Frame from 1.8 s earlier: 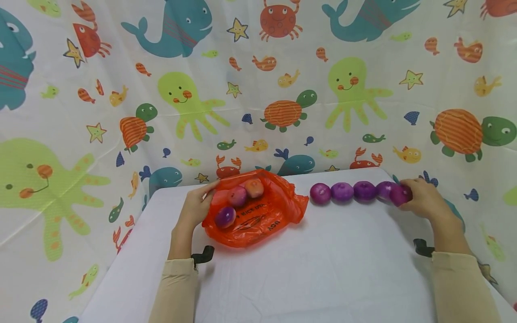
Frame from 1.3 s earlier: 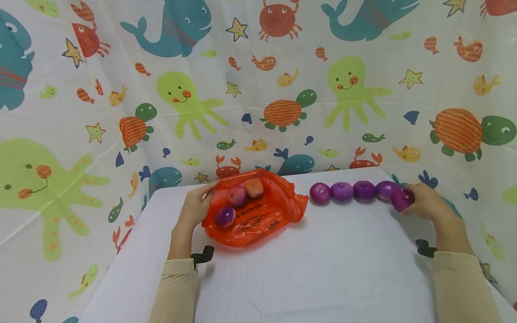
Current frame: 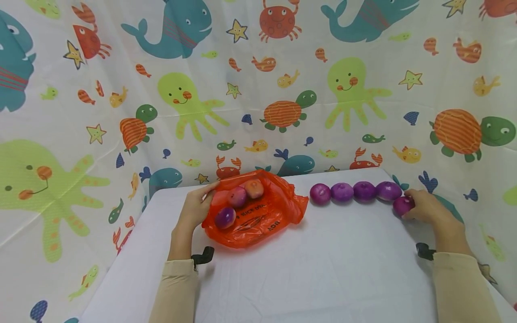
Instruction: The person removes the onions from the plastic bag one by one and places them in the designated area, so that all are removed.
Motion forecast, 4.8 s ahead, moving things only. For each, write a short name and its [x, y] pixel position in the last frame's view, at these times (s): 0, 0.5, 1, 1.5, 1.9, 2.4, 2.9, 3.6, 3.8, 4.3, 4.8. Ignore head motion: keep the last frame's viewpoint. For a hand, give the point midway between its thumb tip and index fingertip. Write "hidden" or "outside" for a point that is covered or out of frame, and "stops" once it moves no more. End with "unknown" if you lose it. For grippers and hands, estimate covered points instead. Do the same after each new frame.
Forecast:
right hand: [404, 207] [399, 203] [373, 185] [352, 179] [324, 178] [294, 177] [265, 185] [245, 197] [242, 200] [235, 207] [232, 213]

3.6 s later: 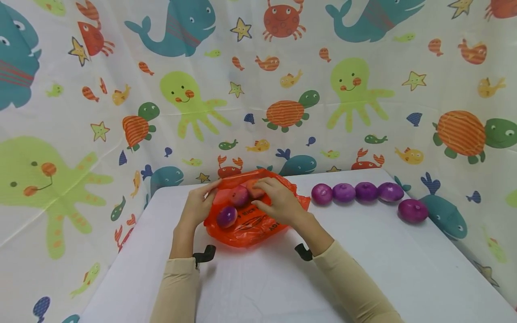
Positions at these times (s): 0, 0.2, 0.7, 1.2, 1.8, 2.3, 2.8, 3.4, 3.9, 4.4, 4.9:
purple onion: [227, 216] [227, 216] [227, 216] [227, 216] [227, 216] [227, 216] [227, 217] [231, 219] [233, 220] [233, 221] [237, 210]
right hand: [247, 197] [244, 199] [238, 206] [235, 212] [230, 210] [224, 212] [220, 219] [224, 221] [224, 222] [225, 223] [228, 215]

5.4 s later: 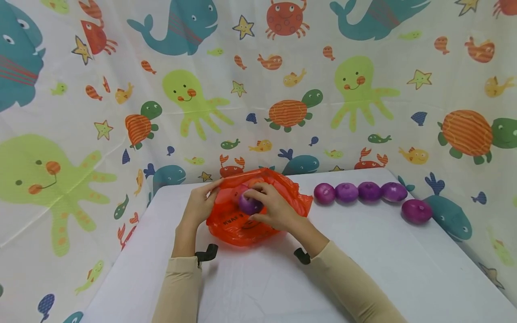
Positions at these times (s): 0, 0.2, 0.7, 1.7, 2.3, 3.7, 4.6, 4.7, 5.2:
purple onion: [250, 202] [251, 203] [255, 202] [273, 196] [282, 189] [309, 179] [328, 181] [330, 181] [340, 182]
right hand: [241, 209] [241, 209] [245, 209] [264, 202] [275, 191] [301, 182] [320, 183] [322, 183] [331, 184]

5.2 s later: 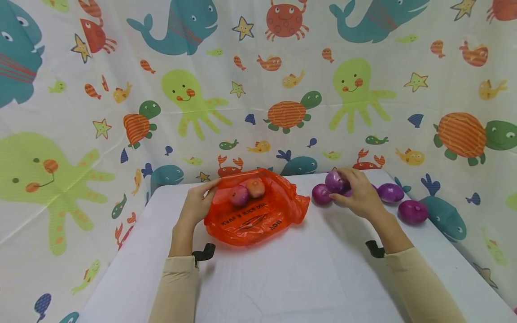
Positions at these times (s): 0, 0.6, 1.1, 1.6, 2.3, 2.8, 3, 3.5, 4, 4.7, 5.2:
purple onion: [338, 182] [352, 184] [362, 185] [374, 186] [376, 196] [378, 202] [380, 204] [381, 207] stops
right hand: [329, 184] [346, 186] [355, 187] [367, 187] [369, 198] [370, 204] [372, 207] [374, 212] stops

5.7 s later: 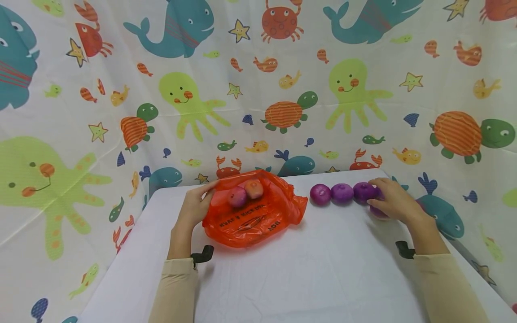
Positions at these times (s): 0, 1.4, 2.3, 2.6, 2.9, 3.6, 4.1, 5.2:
right hand: [365, 194] [300, 184] [270, 189] [262, 194] [253, 199] [238, 202] [232, 203] [230, 203]

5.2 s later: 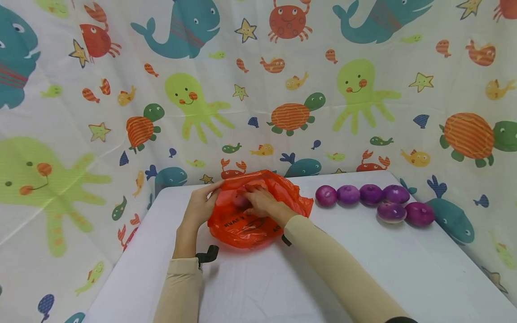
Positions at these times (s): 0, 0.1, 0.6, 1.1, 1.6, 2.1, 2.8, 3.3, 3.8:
pale purple and white onion: [242, 199] [242, 199] [242, 203] [241, 205] [242, 208] [244, 209] [252, 206] [267, 203] [271, 201]
right hand: [236, 203] [236, 203] [236, 205] [234, 205] [235, 207] [234, 211] [243, 207] [258, 204] [262, 202]

